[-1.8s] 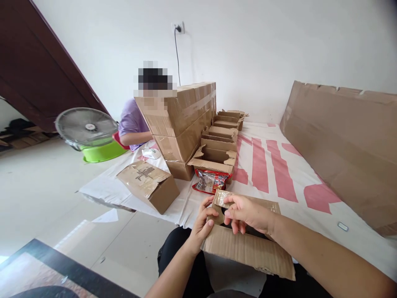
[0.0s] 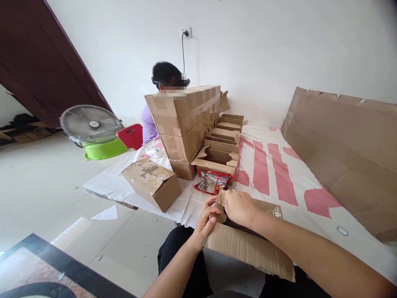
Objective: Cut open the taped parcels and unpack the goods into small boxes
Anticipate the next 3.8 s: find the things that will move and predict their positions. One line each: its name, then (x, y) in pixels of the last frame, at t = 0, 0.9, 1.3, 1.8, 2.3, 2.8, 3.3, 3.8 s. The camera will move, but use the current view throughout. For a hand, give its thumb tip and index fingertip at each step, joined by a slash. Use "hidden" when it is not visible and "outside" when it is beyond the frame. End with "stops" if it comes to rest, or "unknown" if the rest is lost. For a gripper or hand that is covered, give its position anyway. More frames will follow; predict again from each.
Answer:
small brown cardboard parcel: (246, 236) (251, 227) (252, 227) (248, 229) (249, 229) (250, 225) (252, 225) (259, 224)
white plastic food packet: hidden (251, 217) (251, 217) (251, 217) (251, 217) (251, 217) (252, 220) (265, 170)
strip of clear packing tape: (224, 194) (310, 266) (315, 271) hidden hidden hidden hidden hidden
left hand: (214, 218)/(221, 215) (214, 214)/(220, 213) (214, 215)/(221, 214) (214, 217)/(222, 214) (213, 217)/(221, 214) (214, 217)/(222, 214) (214, 214)/(219, 201) (236, 177)/(229, 153)
right hand: (226, 202)/(225, 201) (311, 258)/(311, 261) (305, 228)/(305, 230) (251, 237)/(248, 224) (285, 219)/(279, 216) (263, 220)/(264, 214) (263, 213)/(265, 218) (277, 158)/(278, 161)

